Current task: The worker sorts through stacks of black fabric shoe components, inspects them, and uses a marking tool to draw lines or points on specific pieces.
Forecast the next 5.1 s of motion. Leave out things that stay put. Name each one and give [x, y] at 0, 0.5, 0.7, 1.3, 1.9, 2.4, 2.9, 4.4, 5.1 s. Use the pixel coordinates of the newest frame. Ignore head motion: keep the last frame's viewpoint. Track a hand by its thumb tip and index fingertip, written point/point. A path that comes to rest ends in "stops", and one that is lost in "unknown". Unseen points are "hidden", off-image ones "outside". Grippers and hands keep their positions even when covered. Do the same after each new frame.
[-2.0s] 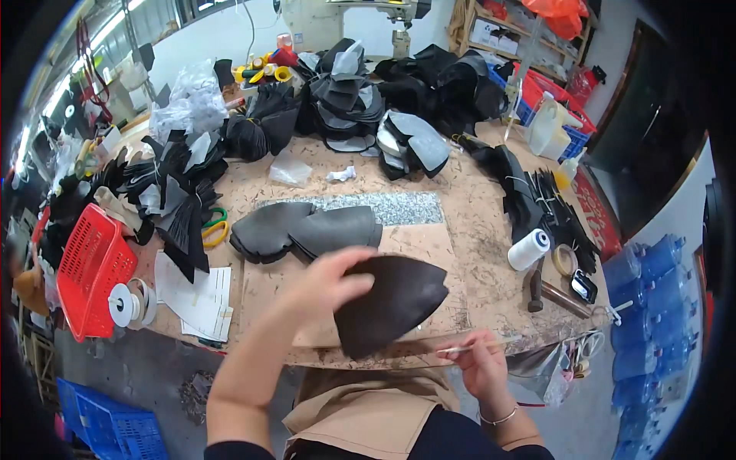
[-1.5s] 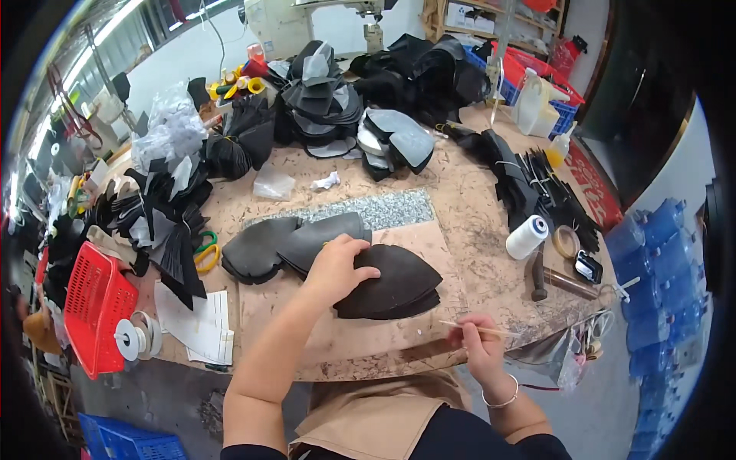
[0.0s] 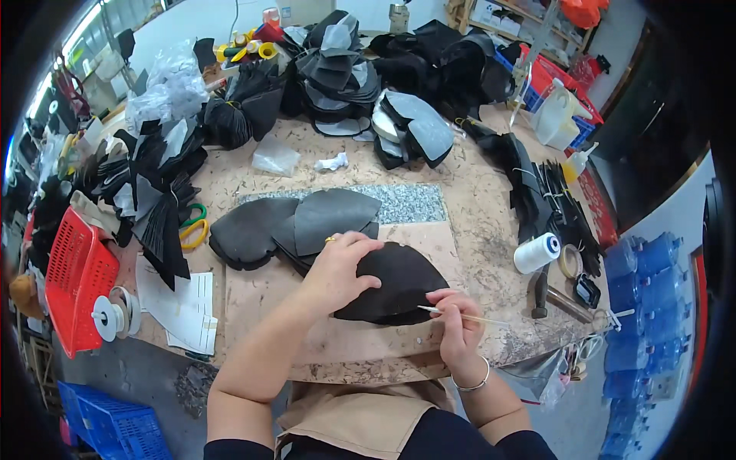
thin marking pen: [458, 315] [458, 314] [439, 306] [439, 311] [437, 310] [442, 310] [452, 299] [425, 330] [425, 334]
black shoe piece: [389, 282] [378, 234] [330, 221] [330, 221] [330, 221] [330, 221] hidden hidden hidden
black shoe piece: hidden [386, 287] [386, 287] [386, 287] [386, 287] [386, 287] [331, 225] [326, 230] [326, 230]
left hand: [374, 282]/[380, 246] [346, 215]/[347, 204] [308, 200]/[302, 180] [372, 284]/[373, 257] [375, 281]/[379, 247] [375, 276]/[382, 241] [330, 186]/[336, 179] [361, 327]/[376, 299] [362, 327]/[377, 300]
right hand: [450, 304]/[440, 307] [458, 306]/[448, 305] [424, 300]/[420, 302] [420, 306]/[419, 310] [419, 304]/[417, 306] [427, 305]/[423, 308] [439, 294]/[434, 286] [403, 325]/[403, 322] [403, 327]/[403, 325]

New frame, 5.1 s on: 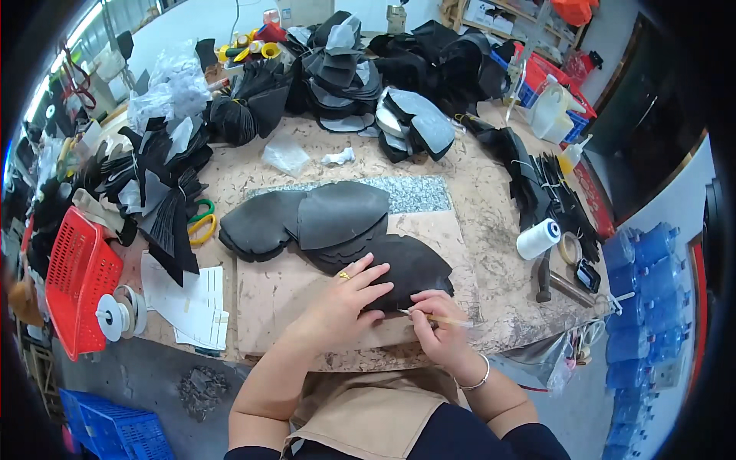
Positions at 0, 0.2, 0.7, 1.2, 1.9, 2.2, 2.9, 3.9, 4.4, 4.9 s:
thin marking pen: [437, 319] [442, 314] [457, 286] [442, 293] [456, 294] [497, 293] [409, 168] [385, 165] [388, 206] [468, 131]
pile of grey-black shoe pieces: [342, 229] [342, 229] [342, 229] [342, 229] [342, 229] [342, 229] [342, 229] [342, 229] [342, 229] [355, 217]
black shoe piece: [401, 271] [401, 271] [385, 147] [378, 182] [378, 182] [378, 182] [375, 176] [336, 166] [329, 176] [449, 153]
black shoe piece: hidden hidden [398, 270] [398, 270] [398, 270] [403, 265] [328, 211] [343, 225] hidden hidden
left hand: [375, 315]/[389, 288] [376, 313]/[389, 288] [335, 178]/[346, 161] [385, 312]/[388, 291] [386, 307]/[387, 291] [385, 297]/[385, 290] [321, 254]/[330, 240] [327, 234]/[313, 208] [307, 190]/[307, 177] [322, 226]/[339, 212]
right hand: [416, 313]/[415, 311] [425, 310]/[419, 313] [442, 283]/[439, 281] [423, 292]/[424, 288] [437, 289]/[434, 292] [486, 284]/[482, 283] [404, 179]/[396, 173] [370, 164]/[368, 152] [370, 194]/[368, 179] [451, 136]/[457, 123]

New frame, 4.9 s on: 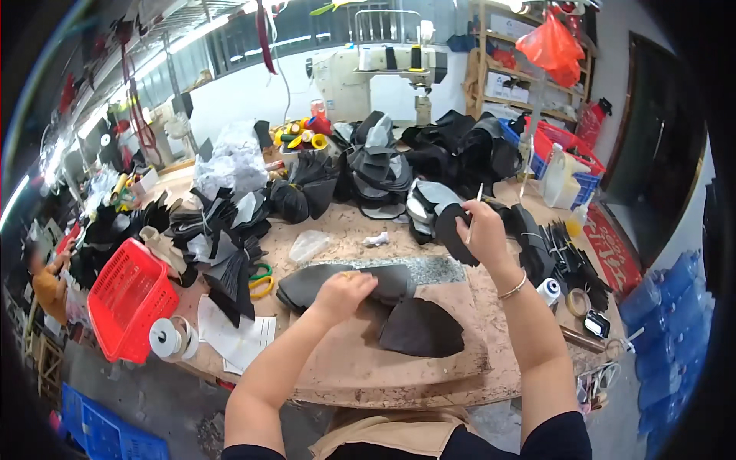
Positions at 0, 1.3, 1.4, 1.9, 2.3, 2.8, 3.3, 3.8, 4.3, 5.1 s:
thin marking pen: [474, 214] [455, 338] [454, 339] [452, 341] [468, 335] [459, 335] [450, 347] [450, 348] [470, 339] [457, 340]
pile of grey-black shoe pieces: [386, 285] [412, 271] stops
black shoe piece: hidden [423, 323] [423, 323] [423, 323] [423, 323] [430, 229] [412, 250] [412, 250] [412, 250] hidden
left hand: [360, 293]/[374, 282] [410, 347]/[416, 328] [408, 356]/[416, 333] [408, 358]/[417, 335] [411, 350]/[415, 333] [405, 239]/[407, 229] [398, 355]/[412, 334] [400, 355]/[412, 335] [400, 351]/[410, 337] [407, 297]/[410, 287]
right hand: [461, 219]/[465, 208] [442, 337]/[443, 339] [437, 340]/[439, 340] [435, 342]/[438, 342] [458, 333]/[454, 333] [443, 334]/[440, 336] [432, 347]/[432, 347] [432, 347]/[434, 347] [462, 336]/[459, 334] [440, 339]/[439, 340]

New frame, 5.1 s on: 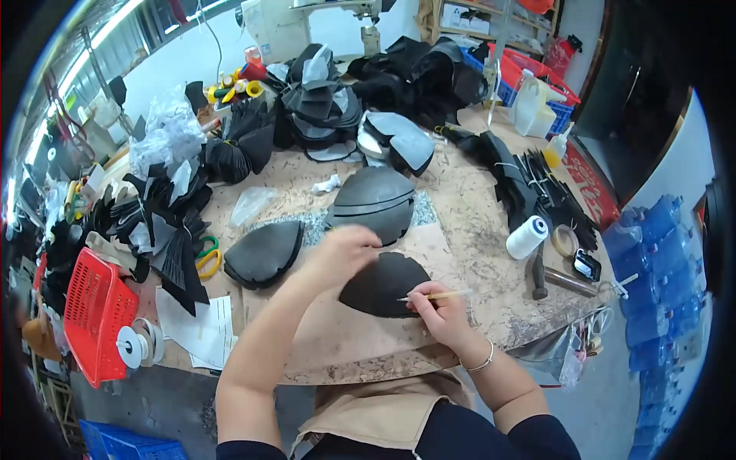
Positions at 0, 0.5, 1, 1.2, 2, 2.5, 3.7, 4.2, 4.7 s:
thin marking pen: [434, 296] [425, 302] [423, 307] [439, 297] [465, 293] [423, 309] [452, 312] [488, 314] [481, 313]
black shoe piece: [386, 284] [386, 284] [386, 284] [386, 284] [371, 204] [371, 194] [371, 194] hidden hidden
black shoe piece: hidden hidden hidden hidden [392, 288] [392, 288] [394, 288] [371, 201] [367, 194]
left hand: [370, 251]/[371, 238] [371, 318]/[377, 300] [373, 318]/[378, 299] [372, 316]/[377, 298] [358, 185]/[356, 172] [367, 308]/[378, 292] [374, 290]/[372, 258] [358, 186]/[358, 186] [358, 193]/[340, 166]
right hand: [414, 297]/[413, 297] [405, 305]/[405, 305] [405, 310]/[405, 310] [422, 297]/[419, 300] [454, 285]/[452, 282] [401, 311]/[402, 311] [434, 309]/[431, 311] [474, 306]/[472, 308] [465, 307]/[462, 308]

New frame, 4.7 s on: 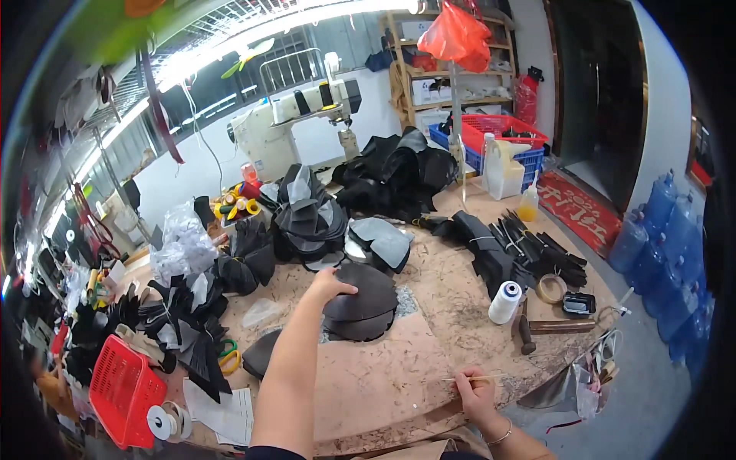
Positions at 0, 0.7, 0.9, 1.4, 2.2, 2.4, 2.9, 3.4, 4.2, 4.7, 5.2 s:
thin marking pen: [474, 378] [473, 376] [481, 374] [486, 374] [429, 408] [411, 419] [406, 433] [400, 433] [407, 434] [434, 428] [399, 434]
stack of black shoe pieces: [261, 353] [261, 353] [261, 353] [277, 349] [359, 416] [362, 432] [361, 433] [362, 430] [367, 432] [378, 439] [371, 434]
pile of grey-black shoe pieces: [361, 313] [339, 293] [355, 308] stops
black shoe piece: hidden hidden hidden hidden hidden hidden [372, 438] [372, 436] [372, 436] [370, 427] [326, 365]
left hand: [354, 293]/[337, 270] [365, 302]/[371, 299] [386, 332]/[385, 319] [275, 352]/[245, 344] [360, 425]/[355, 402] [358, 448]/[351, 429] [359, 433]/[341, 413] [369, 436]/[357, 419] [368, 436]/[358, 420] [342, 418]/[334, 414] [360, 435]/[353, 420]
right hand: [457, 376]/[456, 378] [460, 374]/[459, 376] [472, 369]/[469, 373] [471, 367]/[465, 367] [419, 404]/[414, 399] [394, 416]/[391, 415] [389, 427]/[388, 425] [383, 428]/[383, 425] [389, 430]/[388, 428] [426, 424]/[423, 420] [382, 432]/[382, 426]

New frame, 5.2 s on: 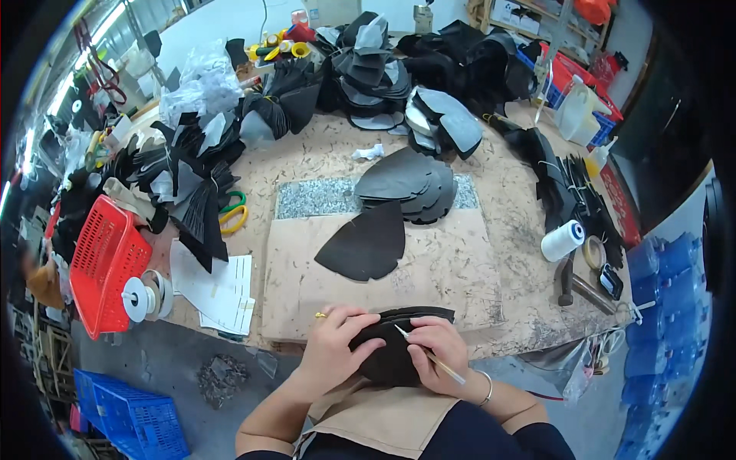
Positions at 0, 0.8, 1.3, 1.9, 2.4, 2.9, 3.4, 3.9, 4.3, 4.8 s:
thin marking pen: [430, 354] [432, 360] [450, 363] [429, 356] [426, 355] [428, 359] [457, 363] [428, 354] [423, 352] [453, 358]
black shoe piece: [394, 351] [386, 348] [381, 313] [353, 252] stops
black shoe piece: hidden hidden hidden [393, 350] [393, 351] [394, 350] [395, 290] [356, 221] stops
left hand: [378, 342]/[376, 321] [381, 344]/[377, 327] [361, 296]/[354, 288] [377, 342]/[374, 321] [377, 343]/[375, 327] [377, 342]/[376, 328] [359, 298]/[350, 285] [377, 343]/[375, 324] [379, 344]/[374, 326] [380, 341]/[376, 333]
right hand: [409, 346]/[413, 339] [412, 350]/[415, 345] [449, 364]/[448, 358] [407, 347]/[411, 341] [406, 344]/[409, 338] [409, 348]/[411, 345] [448, 360]/[446, 356] [408, 344]/[411, 338] [405, 343]/[408, 338] [437, 351]/[436, 346]

